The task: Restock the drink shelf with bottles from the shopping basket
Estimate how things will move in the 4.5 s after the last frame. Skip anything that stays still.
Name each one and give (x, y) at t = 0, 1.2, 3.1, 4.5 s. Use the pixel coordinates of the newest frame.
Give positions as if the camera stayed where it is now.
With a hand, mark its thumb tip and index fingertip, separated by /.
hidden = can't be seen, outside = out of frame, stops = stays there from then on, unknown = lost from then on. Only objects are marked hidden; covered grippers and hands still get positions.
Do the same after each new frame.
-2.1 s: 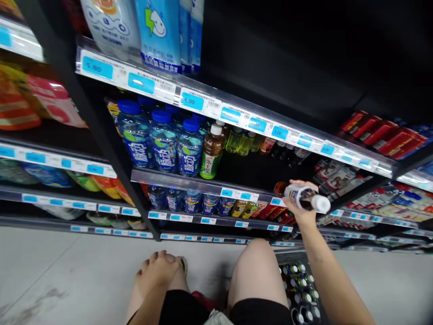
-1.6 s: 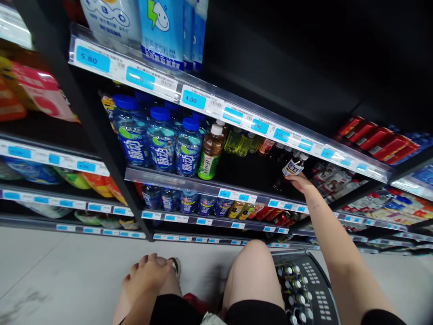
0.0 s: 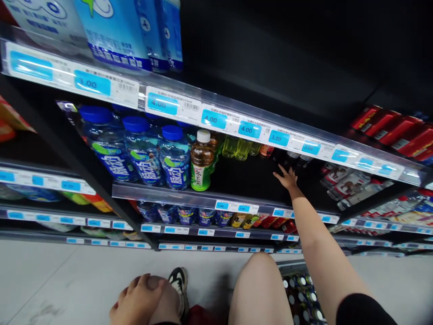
dark tea bottle with white cap: (290, 160) (300, 161) stops
left hand: (160, 278)/(149, 275) (163, 282)/(156, 274) (190, 269)/(175, 264) (159, 295)/(146, 289)
right hand: (274, 173)/(279, 166) (304, 240)/(303, 233) unknown

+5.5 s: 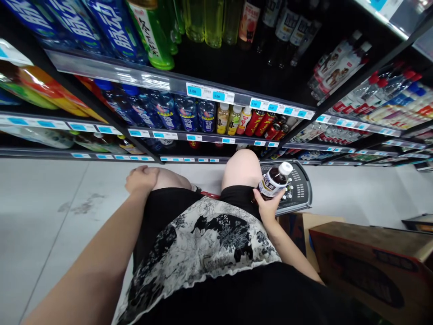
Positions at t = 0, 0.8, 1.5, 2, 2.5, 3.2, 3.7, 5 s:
dark tea bottle with white cap: (273, 183) (258, 194) (266, 197) (266, 198) (265, 197) (266, 197) (243, 195) (271, 141)
right hand: (255, 190)/(276, 180) (268, 203)/(246, 197) (276, 182)/(259, 195) (273, 184)/(259, 199) (266, 187)/(259, 200) (272, 182)/(257, 199) (252, 176)/(234, 191) (261, 137)/(271, 132)

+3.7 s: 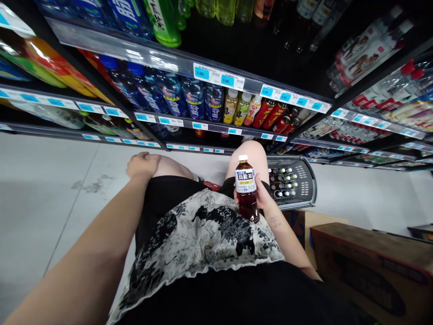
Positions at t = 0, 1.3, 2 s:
dark tea bottle with white cap: (246, 188) (281, 133) (304, 38)
left hand: (159, 155)/(147, 153) (157, 152)/(150, 150) (156, 151)/(154, 148)
right hand: (257, 169)/(237, 183) (271, 128)/(282, 123) (288, 46)/(319, 22)

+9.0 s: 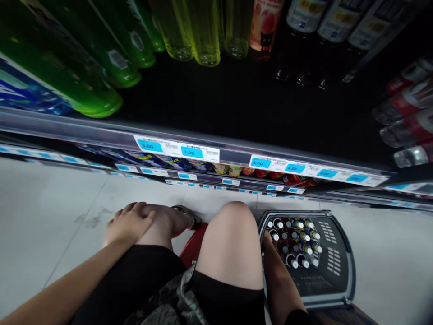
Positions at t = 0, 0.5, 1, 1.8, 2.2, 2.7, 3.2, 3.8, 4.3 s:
left hand: (155, 210)/(150, 198) (151, 211)/(144, 204) (145, 215)/(138, 211) (134, 231)/(126, 221) (132, 228)/(126, 219) (132, 228)/(127, 218) (134, 228)/(129, 219) (131, 228)/(128, 219) (137, 226)/(132, 216)

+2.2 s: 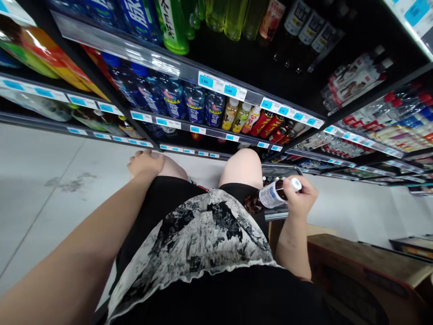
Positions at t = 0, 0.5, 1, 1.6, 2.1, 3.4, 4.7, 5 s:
dark tea bottle with white cap: (272, 195) (272, 195) (271, 187) (270, 189) (269, 189) (269, 195) (269, 184) (269, 183)
right hand: (283, 179)/(283, 183) (283, 179)/(292, 166) (267, 178)/(286, 165) (266, 178)/(285, 166) (267, 178)/(286, 166) (283, 185)/(293, 176) (285, 166)/(289, 164) (283, 165)/(288, 162)

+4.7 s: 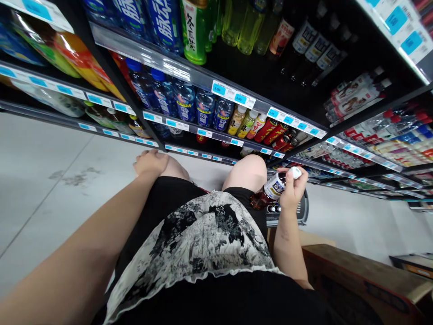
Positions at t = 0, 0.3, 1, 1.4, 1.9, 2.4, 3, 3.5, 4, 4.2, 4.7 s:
right hand: (289, 172)/(293, 170) (288, 171)/(292, 169) (287, 171)/(292, 169) (281, 171)/(285, 168) (278, 170)/(283, 167) (277, 171)/(281, 168) (281, 177)/(282, 173) (283, 180)/(287, 175) stops

